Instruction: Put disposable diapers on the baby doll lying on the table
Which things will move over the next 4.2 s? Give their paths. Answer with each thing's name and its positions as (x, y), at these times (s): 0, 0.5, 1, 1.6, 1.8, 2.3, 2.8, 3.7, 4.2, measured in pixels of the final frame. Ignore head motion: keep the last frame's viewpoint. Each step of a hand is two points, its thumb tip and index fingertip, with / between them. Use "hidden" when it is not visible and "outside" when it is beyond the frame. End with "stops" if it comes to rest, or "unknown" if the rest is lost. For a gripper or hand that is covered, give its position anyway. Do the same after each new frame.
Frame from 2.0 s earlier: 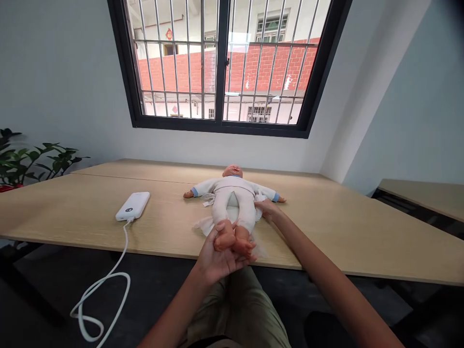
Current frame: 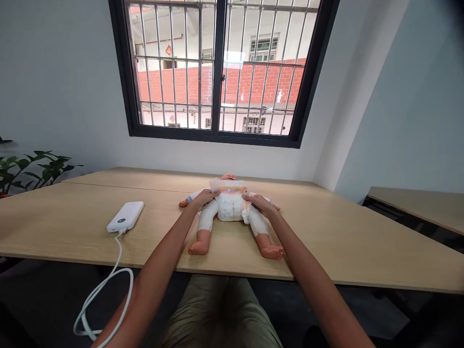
white disposable diaper: hidden (231, 209) (236, 210) (239, 214) (240, 214) (239, 214) stops

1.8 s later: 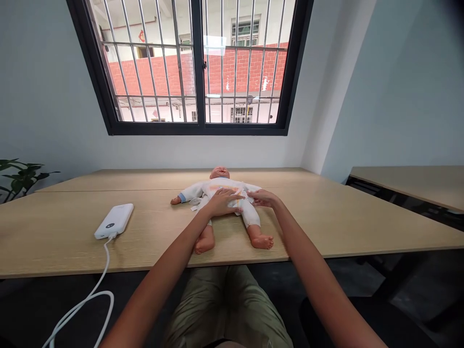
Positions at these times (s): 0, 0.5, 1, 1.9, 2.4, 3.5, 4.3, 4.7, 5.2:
white disposable diaper: (233, 205) (233, 205) (230, 205) (230, 205) (230, 207) (222, 202) (218, 204) stops
left hand: (242, 210)/(245, 199) (246, 208)/(249, 195) (248, 195)/(244, 193) (237, 193)/(239, 194) (238, 198)/(240, 199) (200, 204)/(194, 202) (206, 191)/(199, 192) (207, 188)/(202, 195) (205, 191)/(201, 188)
right hand: (246, 195)/(247, 196) (247, 185)/(251, 180) (248, 184)/(252, 179) (239, 186)/(244, 183) (232, 188)/(234, 187) (229, 184)/(226, 182) (200, 197)/(206, 193) (208, 187)/(210, 191) (204, 190)/(210, 183)

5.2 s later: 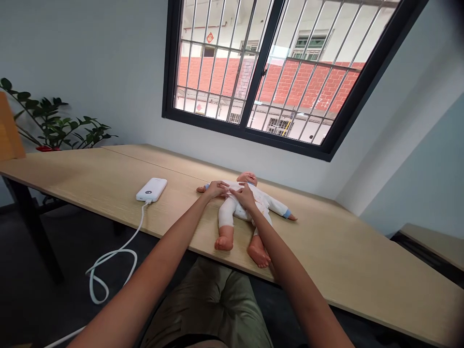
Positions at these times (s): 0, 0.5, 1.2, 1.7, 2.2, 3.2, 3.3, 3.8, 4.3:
left hand: (232, 191)/(229, 187) (226, 191)/(226, 189) (240, 192)/(236, 194) (233, 187)/(233, 185) (236, 196)/(238, 192) unknown
right hand: (231, 189)/(238, 185) (238, 190)/(241, 182) (239, 191)/(238, 186) (237, 186)/(240, 184) (245, 189)/(248, 187) (262, 186)/(264, 184) (269, 191)/(271, 189) (273, 194)/(274, 193) (259, 190)/(260, 191)

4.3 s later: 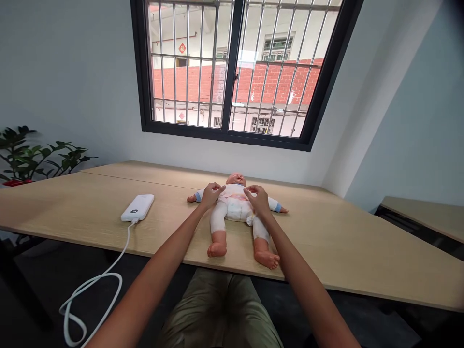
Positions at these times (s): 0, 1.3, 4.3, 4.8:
baby doll in white outfit: (236, 194) (236, 194) (252, 220) (240, 282)
white disposable diaper: (238, 209) (236, 210) (244, 258) (231, 329)
left hand: (225, 187)/(221, 191) (234, 196)/(230, 195) (235, 234)/(235, 221) unknown
right hand: (245, 190)/(246, 190) (235, 197)/(240, 195) (292, 189)/(276, 186) (278, 282)/(280, 276)

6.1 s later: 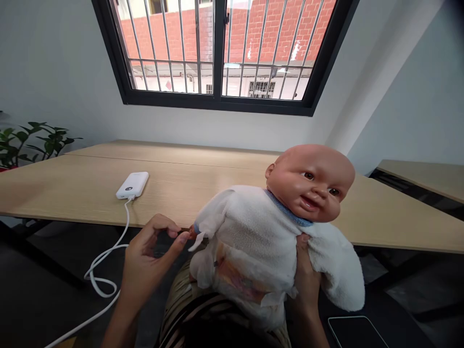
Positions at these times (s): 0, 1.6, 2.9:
baby doll in white outfit: (260, 246) (257, 244) (240, 221)
white disposable diaper: (239, 289) (240, 312) (221, 282)
left hand: (187, 235)/(182, 238) (236, 289)/(239, 288) (224, 194)/(207, 163)

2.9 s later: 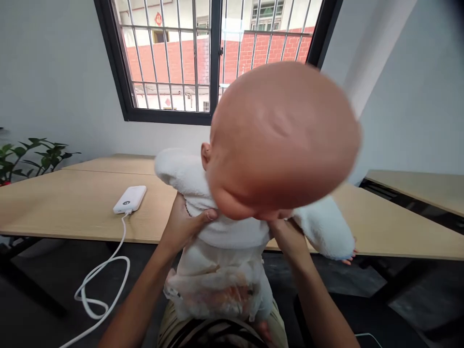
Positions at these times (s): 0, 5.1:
white disposable diaper: (215, 292) (211, 283)

